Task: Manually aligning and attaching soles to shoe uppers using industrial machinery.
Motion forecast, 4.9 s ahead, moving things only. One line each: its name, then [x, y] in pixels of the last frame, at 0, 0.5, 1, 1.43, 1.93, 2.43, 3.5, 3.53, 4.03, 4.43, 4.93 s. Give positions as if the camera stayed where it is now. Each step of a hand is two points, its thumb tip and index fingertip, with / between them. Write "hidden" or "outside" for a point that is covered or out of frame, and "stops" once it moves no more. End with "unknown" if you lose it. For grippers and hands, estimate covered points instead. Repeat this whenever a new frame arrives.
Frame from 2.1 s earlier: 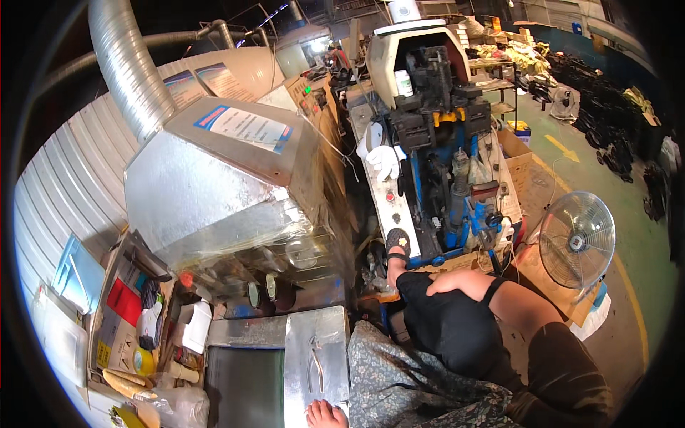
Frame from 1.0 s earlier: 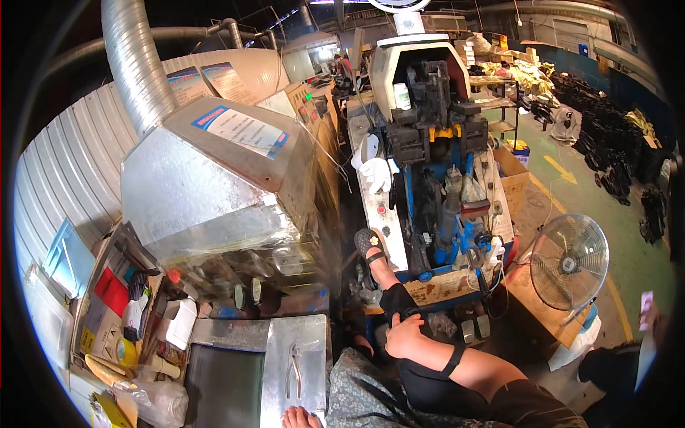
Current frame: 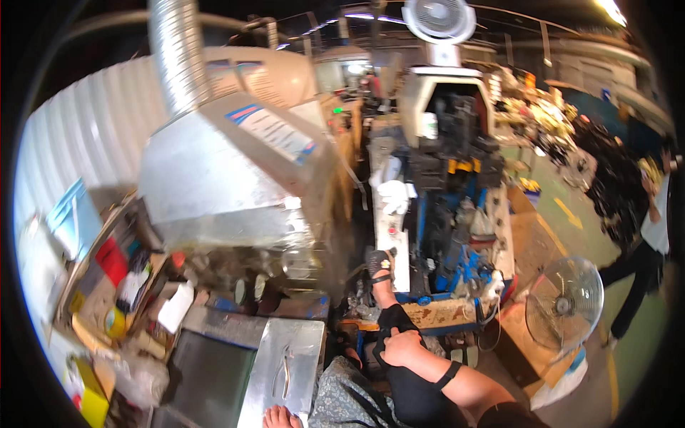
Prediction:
brown leather boot upper on last with white insole: hidden outside outside outside outside [367, 427] [375, 422] [374, 424] [333, 409] [348, 411] [353, 406]
left hand: [294, 418]/[283, 409] [288, 425]/[273, 416] outside outside outside outside/[298, 417] [340, 407]/[320, 376] [339, 407]/[319, 376] [319, 378]/[314, 361] [330, 393]/[321, 379] [336, 389]/[325, 374]
right hand: [387, 354]/[393, 342] [388, 354]/[395, 339] [391, 357]/[397, 346] [384, 360]/[390, 349] [389, 365]/[388, 350] [326, 371]/[331, 347] [326, 404]/[321, 382] [325, 404]/[320, 383] [350, 393]/[344, 386] [364, 385]/[347, 398] [352, 403]/[357, 384]

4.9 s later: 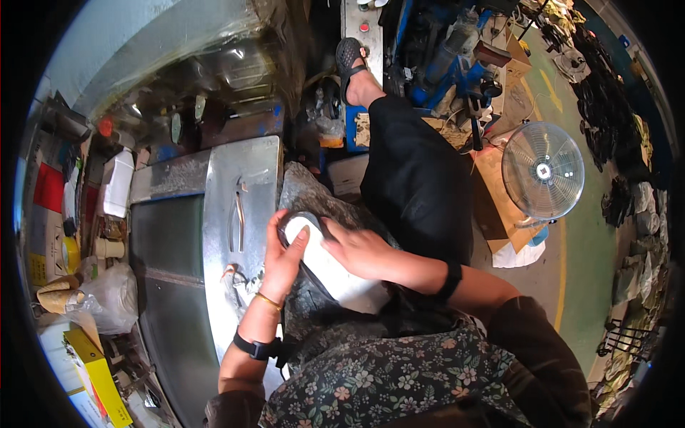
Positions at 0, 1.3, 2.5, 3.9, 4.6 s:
brown leather boot upper on last with white insole: [335, 265] [331, 272] [337, 274] [210, 107] hidden
left hand: [304, 231]/[288, 210] [254, 200]/[278, 194] [286, 222]/[290, 199] [233, 135]/[218, 112] [345, 255]/[343, 242]
right hand: [326, 248]/[329, 220] [305, 226]/[298, 209] [313, 235]/[295, 201] [300, 229]/[296, 224] [388, 200]/[396, 164]

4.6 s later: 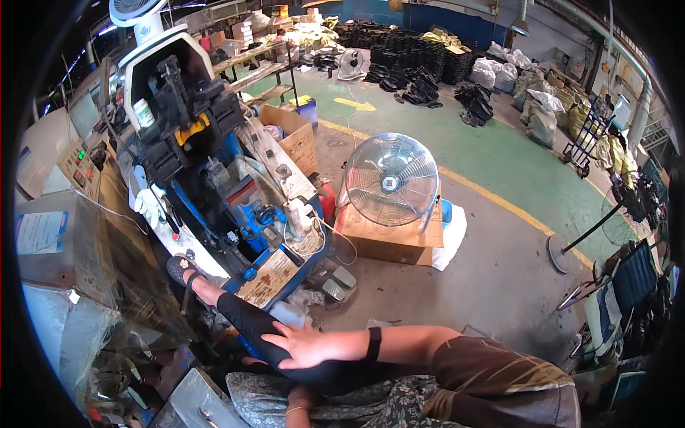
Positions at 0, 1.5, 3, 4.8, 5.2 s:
left hand: [323, 394]/[314, 387] [327, 393]/[326, 394] outside unknown
right hand: [286, 355]/[267, 330] [298, 379]/[279, 359] [284, 351]/[278, 342] [252, 369]/[243, 360] outside/[193, 424]

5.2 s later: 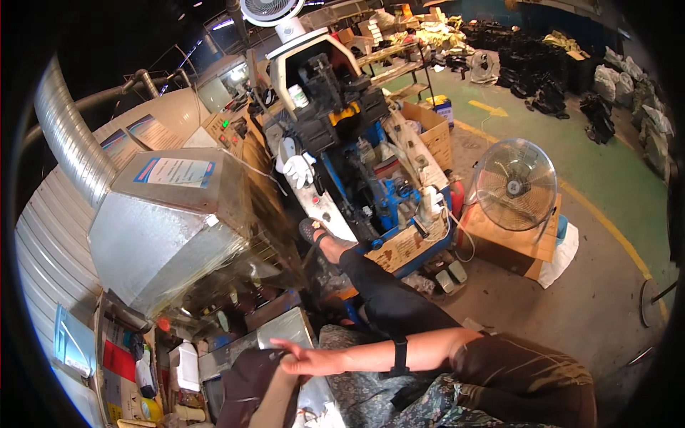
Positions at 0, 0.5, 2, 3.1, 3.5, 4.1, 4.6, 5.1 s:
brown leather boot upper on last with white insole: [257, 387] [359, 374] [358, 375] [349, 373] [341, 381] [343, 376] [362, 373] [363, 368]
left hand: outside [360, 370]/[322, 349] [330, 361]/[311, 346] [300, 360]/[308, 348] [312, 373]/[310, 374] [285, 347]/[302, 338] [338, 344]/[330, 330] [352, 350]/[325, 329]
right hand: [283, 368]/[274, 344] [337, 371]/[319, 349] [360, 346]/[356, 354] [346, 354]/[345, 343] [337, 372]/[339, 351] [343, 362]/[339, 346] [333, 329]/[333, 336] [345, 335]/[331, 333]

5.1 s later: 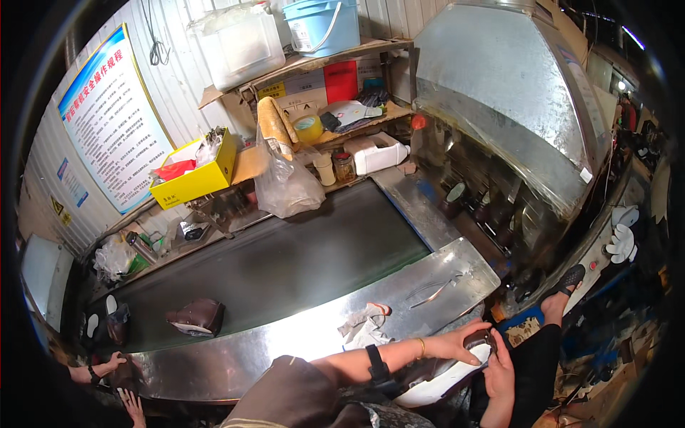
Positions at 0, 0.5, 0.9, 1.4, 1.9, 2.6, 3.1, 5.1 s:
brown leather boot upper on last with white insole: [449, 371] [486, 391] [444, 415] [491, 240] [490, 225] stops
left hand: [475, 363]/[491, 324] [479, 413]/[509, 367] [421, 345]/[428, 322] [386, 331]/[389, 317] [380, 325]/[386, 309] unknown
right hand: [491, 351]/[489, 333] [509, 382]/[506, 360] [499, 420]/[490, 408] [501, 249]/[504, 244] [521, 382]/[540, 368] [485, 373]/[499, 362] [512, 362]/[511, 365] [567, 381]/[566, 382]

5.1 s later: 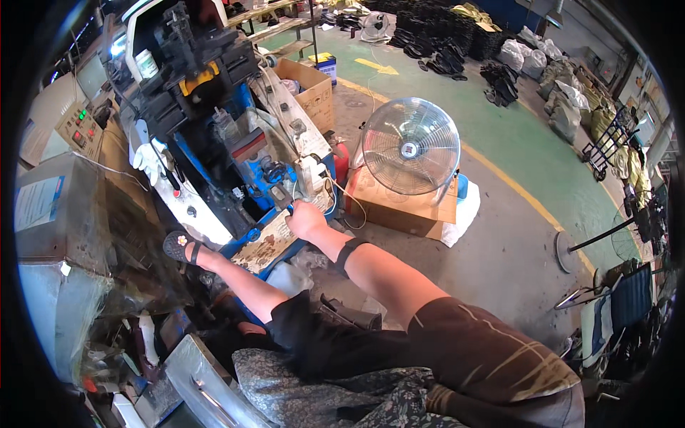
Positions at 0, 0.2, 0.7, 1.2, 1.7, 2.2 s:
right hand: [291, 218]/[295, 213] [293, 218]/[298, 214] [293, 216]/[295, 211] [294, 217]/[298, 212] [294, 223]/[301, 216] [303, 226]/[309, 217]

